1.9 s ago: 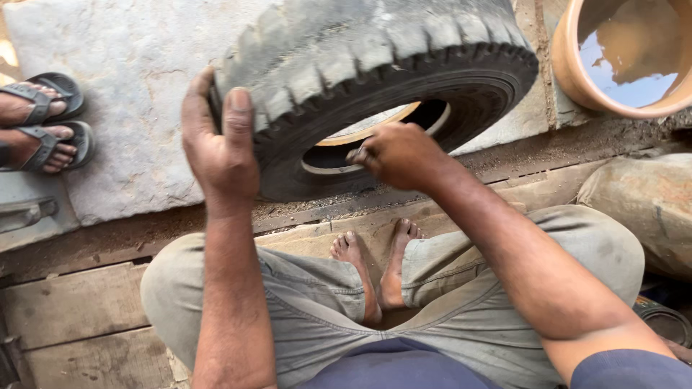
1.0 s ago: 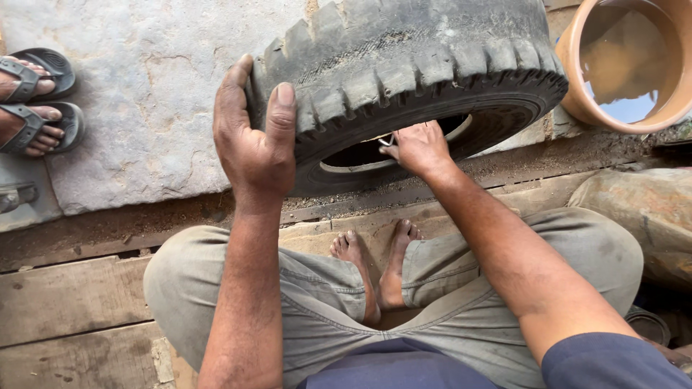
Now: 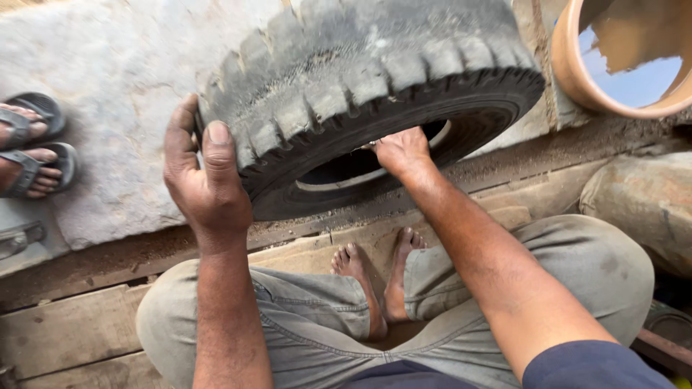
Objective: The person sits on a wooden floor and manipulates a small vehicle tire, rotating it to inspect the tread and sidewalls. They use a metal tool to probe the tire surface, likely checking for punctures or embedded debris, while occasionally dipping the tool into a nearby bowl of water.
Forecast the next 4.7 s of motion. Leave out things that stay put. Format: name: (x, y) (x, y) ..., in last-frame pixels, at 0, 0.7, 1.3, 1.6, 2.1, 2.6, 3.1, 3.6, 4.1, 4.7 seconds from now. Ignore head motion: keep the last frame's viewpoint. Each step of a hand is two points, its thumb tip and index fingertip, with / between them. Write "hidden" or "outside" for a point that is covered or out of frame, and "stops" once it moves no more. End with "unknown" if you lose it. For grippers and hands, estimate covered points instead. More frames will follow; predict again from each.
worn small black tire: (370, 103) (362, 109) (361, 107) (391, 94) (369, 108) (385, 102) (371, 116) (347, 122) (332, 140) (334, 139)
thin metal probing tool: (372, 144) (357, 139) (362, 137) (364, 136) (369, 134) (366, 140) (363, 146) (361, 152) stops
left hand: (217, 129)/(196, 98) (185, 154)/(174, 120) (196, 137)/(181, 112) (199, 136)/(215, 113) (245, 160)/(197, 109) (247, 153)/(210, 111) (189, 142)/(186, 102) (161, 161)/(170, 130) (204, 205)/(193, 175) (181, 210)/(175, 180)
right hand: (370, 139)/(374, 126) (354, 137)/(356, 132) (390, 92)/(374, 87) (388, 109)/(382, 107) (370, 141)/(373, 125) (360, 153)/(372, 125) (357, 150)/(368, 130) (362, 150)/(373, 122) (361, 154)/(362, 131) (360, 158)/(371, 143)

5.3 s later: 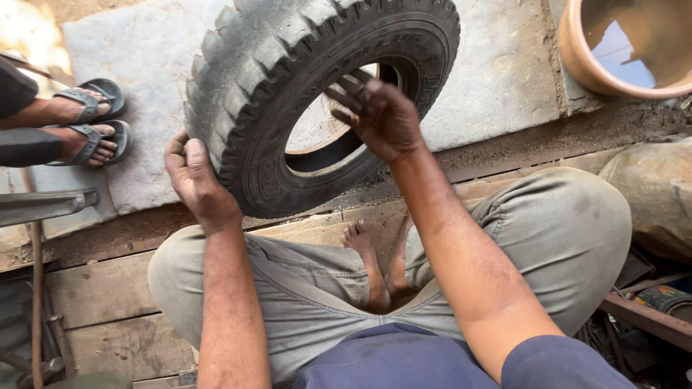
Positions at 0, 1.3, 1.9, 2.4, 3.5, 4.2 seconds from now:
worn small black tire: (322, 97) (327, 107) (335, 99) (346, 89) (348, 91) (341, 101)
left hand: (190, 144)/(188, 128) (271, 157)/(206, 124) (272, 179)/(205, 115) (285, 172)/(210, 114) stops
right hand: (368, 86)/(347, 67) (408, 44)/(363, 73) (448, 59)/(395, 68) (345, 132)/(339, 70) (393, 82)/(367, 77) (335, 136)/(326, 109)

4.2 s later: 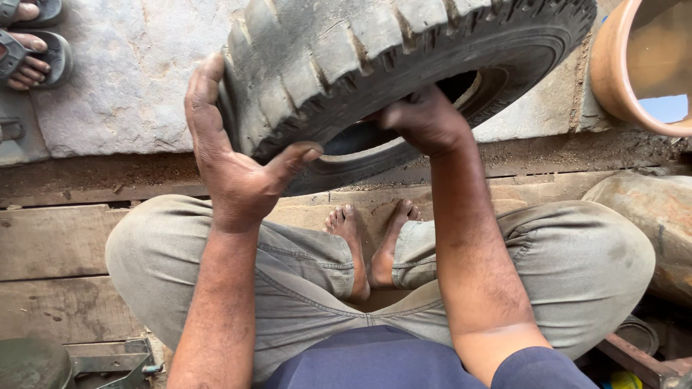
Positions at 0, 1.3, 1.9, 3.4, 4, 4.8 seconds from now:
worn small black tire: (400, 78) (451, 98) (444, 120) (400, 70) (399, 83) (403, 65)
thin metal probing tool: hidden hidden hidden (434, 123) (457, 126) (436, 88)
left hand: (320, 161)/(221, 74) (383, 168)/(295, 69) (370, 181)/(295, 75) (266, 134)/(196, 45) (212, 140)/(194, 64) (335, 161)/(222, 64)
right hand: (380, 121)/(363, 80) (418, 107)/(423, 109) (413, 120)/(414, 119) (441, 74)/(420, 64) (483, 81)/(477, 36) (433, 116)/(415, 112)

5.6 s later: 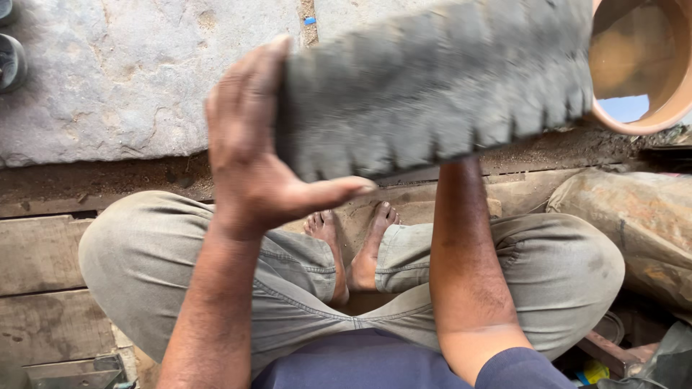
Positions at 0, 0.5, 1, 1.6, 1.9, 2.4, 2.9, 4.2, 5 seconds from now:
worn small black tire: (432, 86) (402, 70) (467, 108) (446, 108) (453, 105) (459, 107) (460, 98) (383, 72) (404, 68)
left hand: (369, 188)/(277, 52) (328, 169)/(224, 45) (412, 183)/(342, 17) (394, 172)/(325, 19) (398, 179)/(327, 30) (409, 186)/(346, 28) (410, 179)/(338, 21) (225, 179)/(182, 48) (350, 178)/(242, 28)
right hand: (431, 78)/(432, 82) (401, 109)/(404, 110) (417, 109)/(421, 109) (396, 126)/(400, 121) (391, 129)/(396, 123) (387, 130)/(392, 124) (383, 134)/(388, 125) (437, 71)/(438, 77) (398, 110)/(409, 84)

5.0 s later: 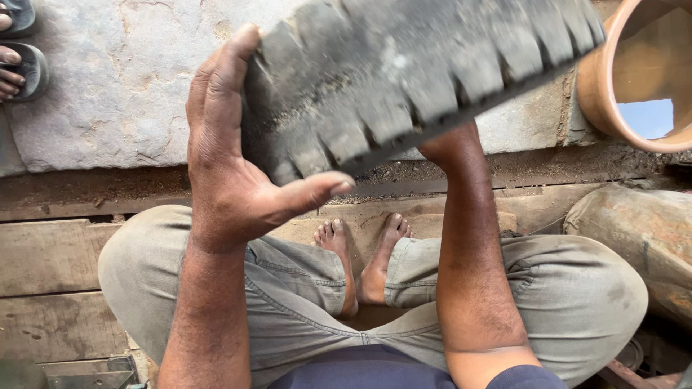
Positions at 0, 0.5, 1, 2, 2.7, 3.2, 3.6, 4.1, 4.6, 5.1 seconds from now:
worn small black tire: (411, 78) (440, 119) (403, 82) (426, 75) (438, 122) (433, 96) (392, 84) (406, 86) (433, 80) (432, 77)
left hand: (354, 192)/(249, 49) (370, 223)/(306, 66) (309, 186)/(229, 41) (346, 188)/(243, 44) (370, 208)/(295, 59) (363, 192)/(272, 59) (305, 167)/(215, 53) (304, 168)/(224, 57) (345, 190)/(243, 56) (359, 186)/(256, 60)
right hand: (406, 116)/(418, 89) (410, 99)/(430, 88) (421, 82)/(423, 90) (420, 102)/(436, 84) (417, 99)/(442, 89) (410, 91)/(424, 87) (427, 76)/(421, 77) (463, 74)/(457, 70) (397, 116)/(400, 116) (432, 121)/(436, 132)

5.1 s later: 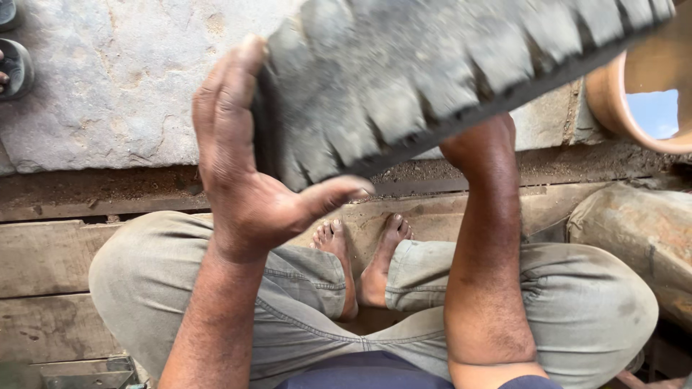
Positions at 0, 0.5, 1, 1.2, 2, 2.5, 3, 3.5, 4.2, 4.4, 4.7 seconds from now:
worn small black tire: (443, 73) (471, 108) (479, 104) (485, 95) (497, 89) (501, 88) (516, 90) (494, 90) (526, 85) (529, 89) (509, 107)
left hand: (367, 195)/(255, 58) (387, 223)/(293, 68) (450, 220)/(373, 32) (492, 219)/(437, 4) (442, 174)/outside (419, 168)/outside (418, 172)/outside (406, 157)/outside (442, 136)/outside (433, 145)/outside (412, 164)/outside
right hand: (439, 117)/(443, 129) (422, 105)/(426, 111) (428, 108)/(433, 108) (430, 104)/(434, 103) (426, 118)/(430, 107) (424, 133)/(427, 119) (426, 131)/(430, 113) (426, 135)/(428, 113) (419, 132)/(418, 104) (421, 137)/(424, 102) (418, 149)/(423, 105)

